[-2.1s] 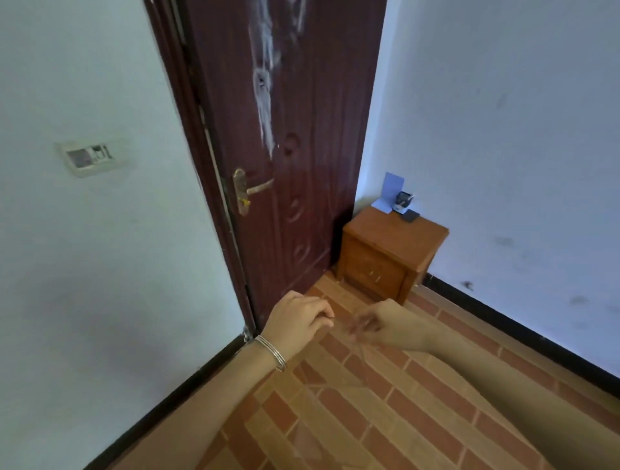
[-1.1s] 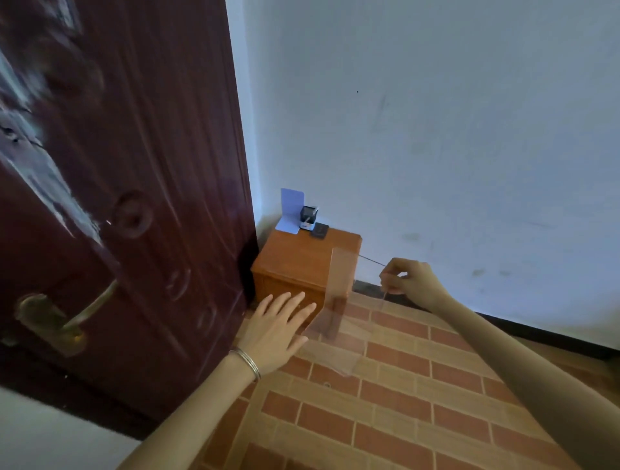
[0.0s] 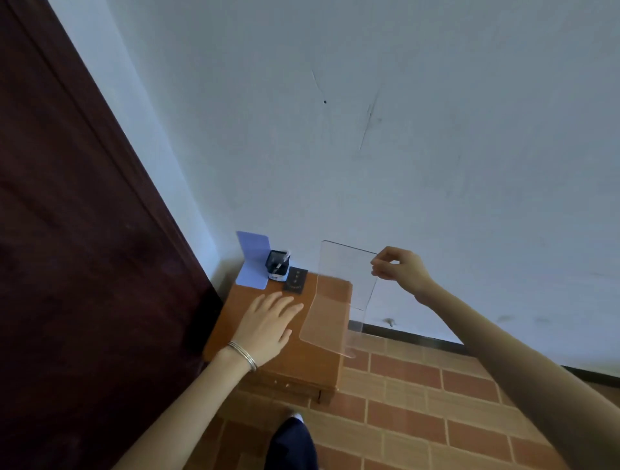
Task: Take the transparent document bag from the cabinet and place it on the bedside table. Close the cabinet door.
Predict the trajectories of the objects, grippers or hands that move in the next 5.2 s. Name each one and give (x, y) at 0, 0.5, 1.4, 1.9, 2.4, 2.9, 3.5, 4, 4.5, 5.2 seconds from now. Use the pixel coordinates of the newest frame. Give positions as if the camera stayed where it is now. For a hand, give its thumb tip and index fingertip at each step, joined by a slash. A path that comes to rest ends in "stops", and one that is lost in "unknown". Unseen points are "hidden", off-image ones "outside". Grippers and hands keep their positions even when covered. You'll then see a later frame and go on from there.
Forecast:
transparent plastic document holder: (339, 298) (326, 256) (317, 262) (317, 262) (317, 262) (317, 262) (317, 262) (317, 262) hidden hidden
left hand: (282, 344)/(294, 314) (291, 282)/(299, 264) (297, 322)/(300, 305) (297, 332)/(300, 314) (292, 316)/(298, 300) (288, 249)/(293, 235) (358, 215)/(371, 195) (443, 265)/(468, 247) (613, 421)/outside unknown
right hand: (375, 264)/(375, 267) (348, 239)/(348, 241) (341, 273)/(345, 268) (323, 314)/(323, 299) (320, 302)/(317, 289) (321, 253)/(322, 232) (381, 229)/(390, 213) (496, 297)/(514, 267) outside unknown

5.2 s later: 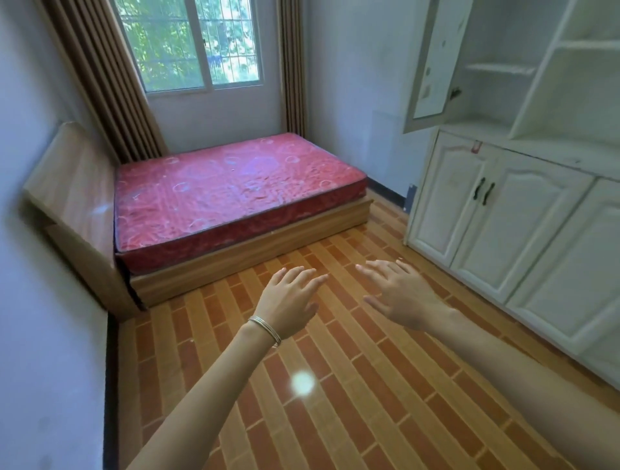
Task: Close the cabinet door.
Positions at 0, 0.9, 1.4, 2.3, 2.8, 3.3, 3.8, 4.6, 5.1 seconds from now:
white glass-paned cabinet door with a few stickers: (438, 53) (438, 53) (438, 53) (438, 53) (438, 53) (441, 30) (457, 36) (506, 30) (510, 32)
left hand: (317, 300)/(327, 270) (388, 211)/(396, 191) (371, 154)/(380, 142) (390, 111)/(398, 101) (397, 99)/(403, 89) (404, 96)/(413, 81) (424, 98)/(436, 82) (496, 94)/(514, 72) (512, 94)/(530, 70)
right hand: (359, 295)/(356, 262) (425, 198)/(420, 186) (396, 149)/(395, 139) (414, 113)/(414, 107) (418, 98)/(420, 90) (425, 93)/(428, 85) (444, 95)/(451, 89) (512, 95)/(519, 88) (524, 90)/(530, 82)

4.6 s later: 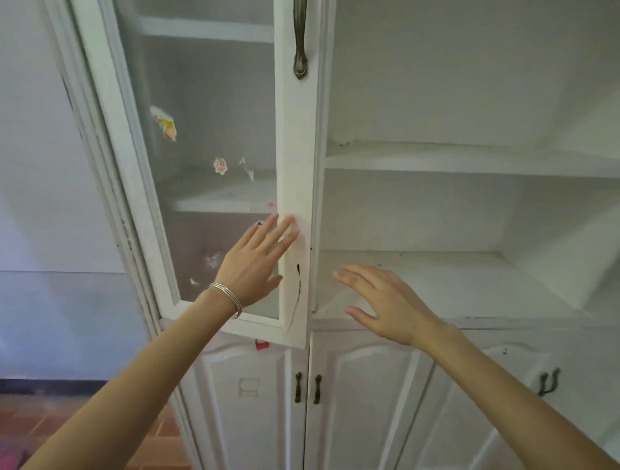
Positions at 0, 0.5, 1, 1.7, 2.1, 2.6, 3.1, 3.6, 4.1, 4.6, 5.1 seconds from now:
white glass-paned cabinet door with a few stickers: (218, 136) (221, 135) (226, 139) (299, 268) hidden hidden hidden hidden hidden hidden hidden
left hand: (278, 279)/(294, 230) (292, 255)/(303, 209) (299, 249)/(307, 216) (446, 306)/(449, 292) (606, 369)/(597, 350) outside outside outside outside outside outside
right hand: (346, 305)/(336, 272) (330, 260)/(322, 236) (332, 253)/(329, 233) (490, 320)/(497, 294) outside outside outside outside outside outside outside

